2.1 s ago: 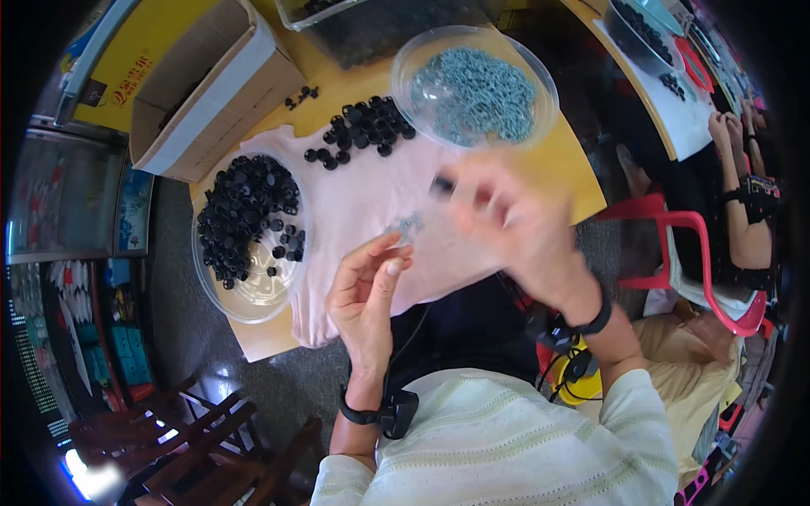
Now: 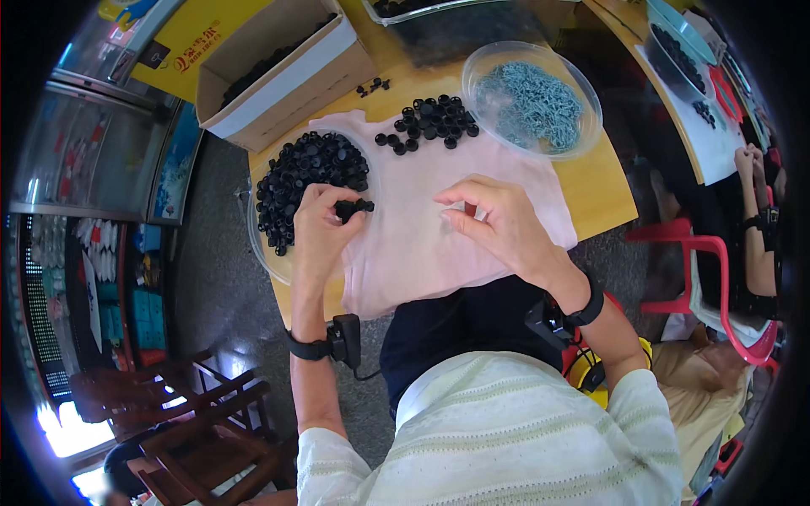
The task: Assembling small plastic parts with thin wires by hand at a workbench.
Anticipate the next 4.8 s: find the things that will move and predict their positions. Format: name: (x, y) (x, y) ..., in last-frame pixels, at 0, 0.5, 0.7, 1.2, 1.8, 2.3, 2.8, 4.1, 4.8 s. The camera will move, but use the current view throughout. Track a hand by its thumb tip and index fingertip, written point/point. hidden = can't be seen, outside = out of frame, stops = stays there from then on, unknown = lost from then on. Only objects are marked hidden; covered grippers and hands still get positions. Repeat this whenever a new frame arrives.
handful of black plastic parts: (346, 210) (425, 188) (444, 191) stops
few black plastic parts: (366, 205) (366, 205) (366, 205) (354, 202) (408, 215) (425, 213) stops
small black plastic plug: hidden hidden hidden hidden hidden hidden (425, 224) (483, 252) (499, 246)
left hand: (360, 217)/(355, 197) (436, 193)/(433, 173) (453, 193)/(446, 174) (360, 211)/(356, 191) (409, 218)/(411, 202) (425, 233)/(423, 206) (425, 236)/(421, 212) (459, 257)/(456, 246) (461, 261)/(460, 252)
right hand: (452, 217)/(446, 205) (472, 194)/(469, 180) (484, 195)/(480, 178) (474, 205)/(467, 186) (466, 198)/(466, 181) (471, 201)/(472, 193) (457, 222)/(456, 216) (492, 263)/(489, 245) (514, 247)/(497, 239)

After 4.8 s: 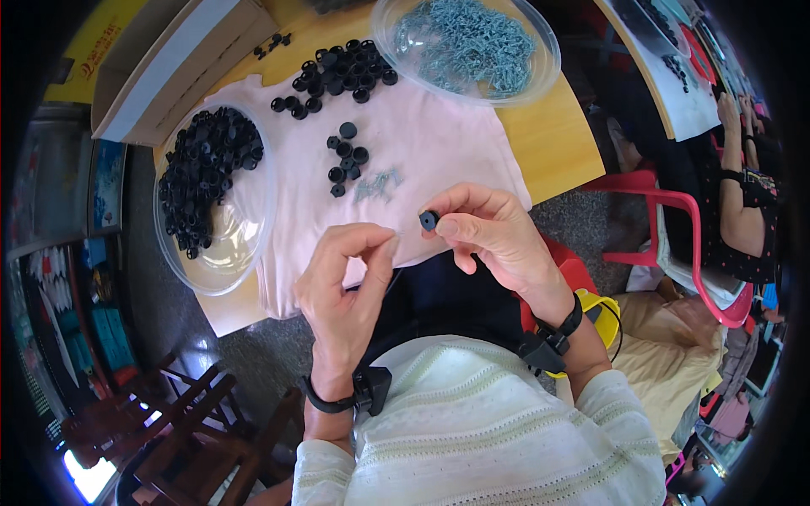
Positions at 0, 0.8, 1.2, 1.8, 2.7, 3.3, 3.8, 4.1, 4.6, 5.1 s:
small black plastic plug: (428, 220) (414, 245) (426, 208) (417, 220) (409, 277) (392, 272) (390, 267) (391, 265) (391, 259) (394, 257)
small metal spring: (397, 234) (407, 244) (412, 212) (403, 223) (395, 280) (378, 273) (373, 266) (376, 265) hidden hidden
round black plastic cap: (337, 175) (337, 175) (337, 175) (343, 191) (378, 254) (358, 269) (364, 266) (371, 264) (380, 261) (385, 260)
left hand: (383, 242)/(379, 232) (397, 265)/(400, 246) (339, 194)/(321, 170) (349, 205)/(332, 189) (379, 266)/(367, 241) (350, 280)/(341, 254) (361, 282)/(344, 252) (367, 279)/(348, 251) (375, 276)/(358, 253) (383, 276)/(369, 254)
right hand: (447, 220)/(426, 211) (426, 248)/(412, 235) (434, 219)/(428, 204) (428, 236)/(420, 211) (424, 289)/(412, 261) (406, 287)/(397, 258) (399, 281)/(411, 262) (401, 279)/(415, 262) (409, 272)/(402, 250) (413, 271)/(404, 245)

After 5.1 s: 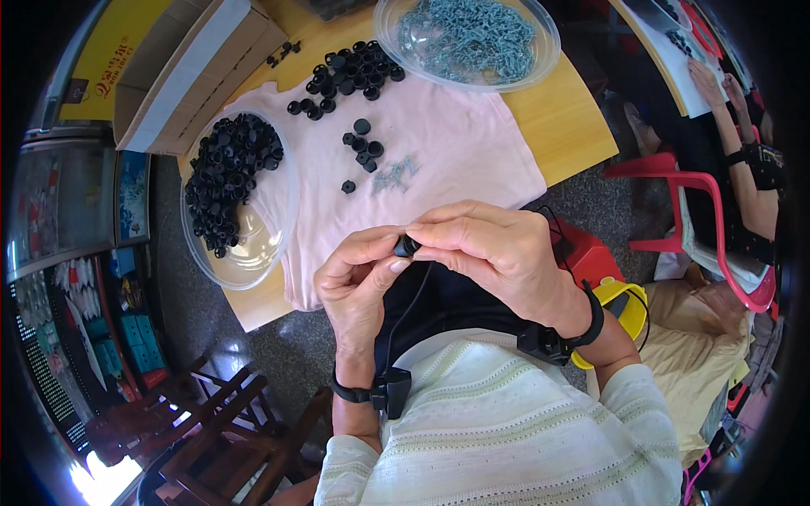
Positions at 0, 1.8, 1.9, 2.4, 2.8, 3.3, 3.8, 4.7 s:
small black plastic plug: (411, 244) (419, 221) (420, 221) (447, 90) hidden hidden hidden hidden
round black plastic cap: (402, 247) (414, 224) (415, 224) (442, 93) hidden hidden hidden hidden
small black plastic plug: (348, 186) (348, 186) (348, 186) (348, 186) (353, 190) (380, 219) (423, 231) (433, 193)
left hand: (403, 264)/(387, 243) (417, 240)/(405, 231) (418, 240)/(406, 231) (378, 216)/(366, 191) (359, 205)/(347, 187) (378, 231)/(370, 217) (405, 235)/(415, 224) (377, 195)/(378, 184)
right hand: (430, 256)/(419, 230) (432, 232)/(424, 202) (433, 232)/(425, 202) (458, 124)/(447, 77) outside (410, 211)/(389, 189) (437, 239)/(432, 219) (443, 205)/(435, 189)

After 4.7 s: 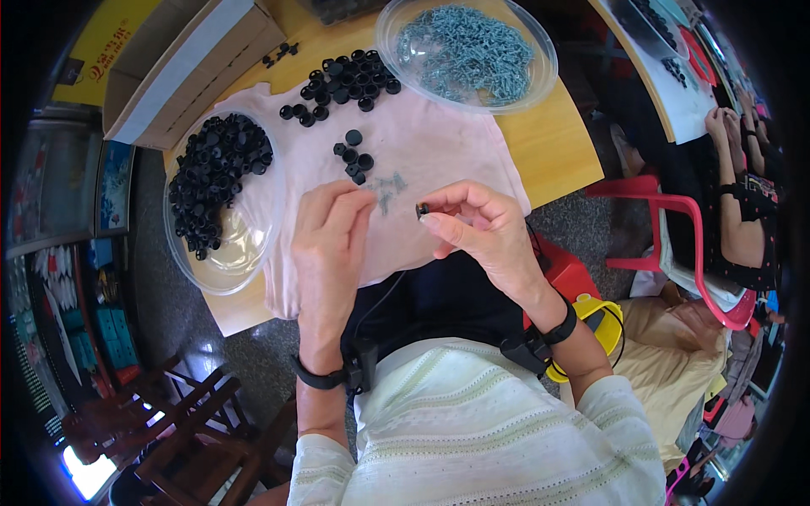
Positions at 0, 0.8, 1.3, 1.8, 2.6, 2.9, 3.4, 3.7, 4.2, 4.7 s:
small black plastic plug: (421, 210) (421, 216) (412, 232) (419, 233) (429, 193) (434, 200) (420, 245) (416, 263) (392, 280) (397, 277)
small metal spring: hidden (392, 217) (405, 232) (413, 232) (414, 200) (417, 205) (407, 246) (402, 260) (374, 276) (377, 271)
round black plastic cap: (353, 137) (353, 137) (353, 137) (353, 137) (353, 139) (350, 137) (391, 245) (380, 264) (363, 273) (369, 270)
left hand: (365, 208)/(367, 196) (383, 228)/(382, 211) (392, 250)/(394, 234) (398, 252)/(406, 232) (351, 149)/(345, 132) (351, 150)/(345, 132) (390, 262)/(382, 230) (370, 270)/(369, 240) (348, 277)/(355, 254) (361, 279)/(355, 251)
right hand: (430, 222)/(423, 205) (438, 220)/(421, 207) (430, 236)/(414, 218) (428, 242)/(420, 222) (434, 211)/(429, 191) (440, 219)/(433, 195) (432, 258)/(422, 230) (428, 270)/(421, 243) (406, 289)/(398, 263) (406, 287)/(400, 262)

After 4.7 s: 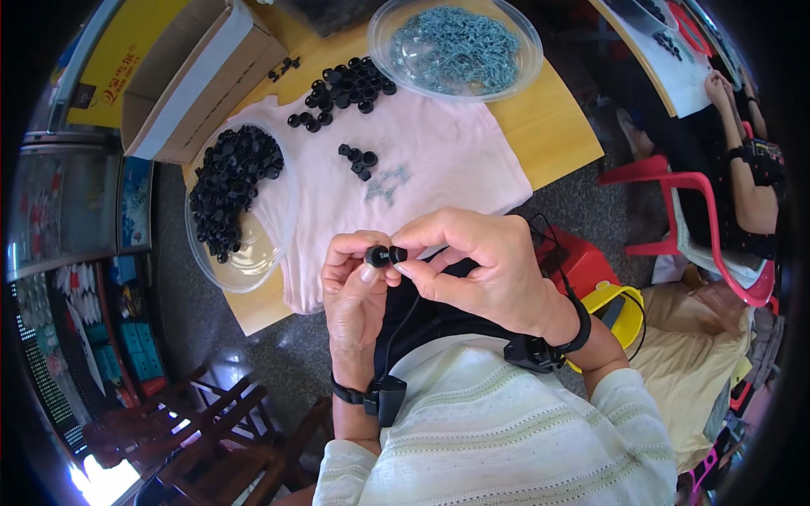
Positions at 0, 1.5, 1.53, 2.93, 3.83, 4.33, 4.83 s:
small black plastic plug: (397, 254) (406, 239) (406, 237) hidden hidden hidden hidden
round black plastic cap: (376, 256) (397, 239) (397, 238) hidden hidden hidden hidden
small black plastic plug: (344, 149) (344, 149) (344, 149) hidden (417, 244) (430, 210) (421, 211)
left hand: (370, 266)/(364, 240) (401, 254)/(388, 234) (401, 253)/(388, 233) (345, 168)/(353, 142) (409, 253)/(404, 239) (389, 202)/(387, 190) (366, 192)/(363, 186)
right hand: (410, 268)/(402, 244) (424, 247)/(413, 222) (424, 246)/(413, 221) outside (432, 248)/(421, 228) (443, 222)/(437, 204) (431, 221)/(427, 206)

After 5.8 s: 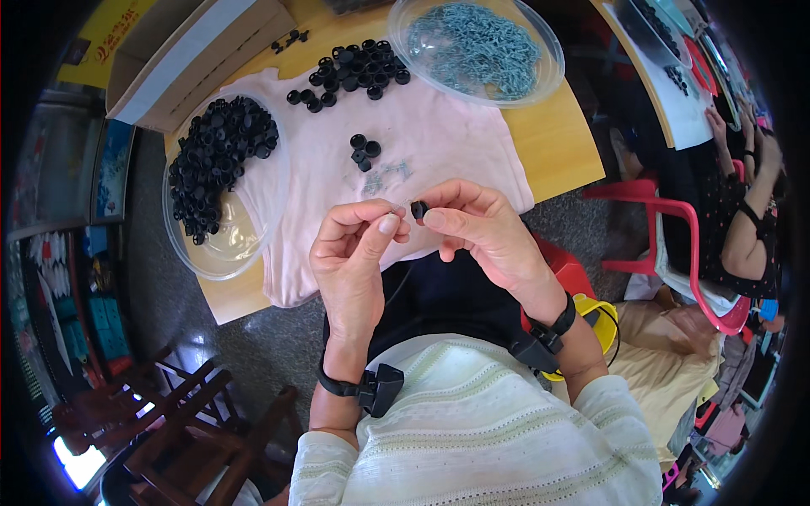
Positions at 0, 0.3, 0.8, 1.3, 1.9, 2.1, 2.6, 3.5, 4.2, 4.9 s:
small black plastic plug: (419, 210) (421, 211) (417, 220) (440, 183) (437, 222) (423, 236) (435, 254) (409, 248) (405, 245) (402, 239)
small metal spring: (401, 211) (410, 215) (408, 223) (426, 185) (421, 225) (410, 239) (420, 256) (394, 247) (391, 242) hidden
round black plastic cap: (358, 140) (358, 140) (358, 140) (372, 159) (391, 186) (396, 204) (404, 229) (376, 246) (386, 243) (395, 242)
left hand: (384, 221)/(379, 210) (396, 231)/(388, 220) (397, 236)/(394, 221) (367, 172)/(363, 148) (398, 206)/(377, 180) (399, 225)/(378, 198) (395, 244)/(390, 214) (369, 258)/(362, 236) (382, 257)/(367, 230) (394, 258)/(375, 234)
right hand: (435, 215)/(421, 201) (437, 215)/(421, 204) (430, 227)/(417, 214) (449, 193)/(441, 181) (446, 232)/(439, 201) (436, 256)/(425, 225) (442, 267)/(432, 236) (420, 264)/(417, 239) (421, 257)/(416, 235) (424, 253)/(422, 225)

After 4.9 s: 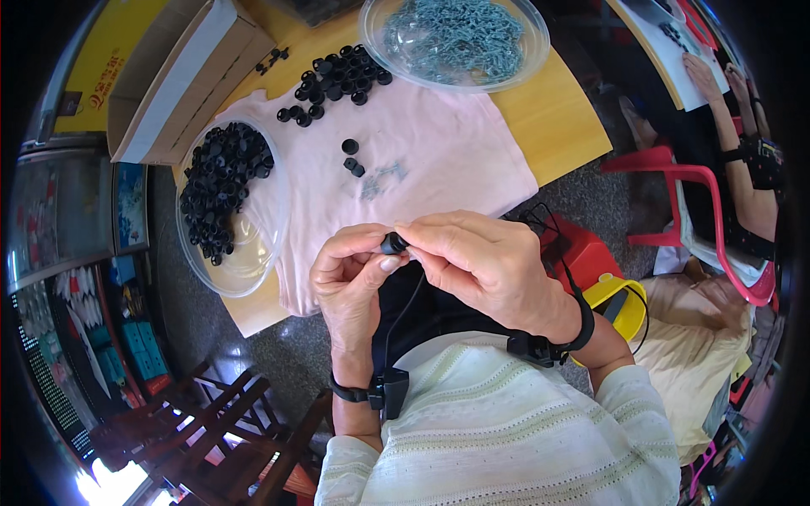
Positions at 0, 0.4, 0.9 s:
small black plastic plug: (397, 242) (403, 236) (404, 221)
round black plastic cap: (390, 245) (397, 240) (399, 226)
left hand: (395, 260)/(372, 239) (403, 257)/(384, 238) (404, 244)/(386, 229)
right hand: (421, 253)/(412, 226) (424, 246)/(417, 223) (427, 239)/(412, 207)

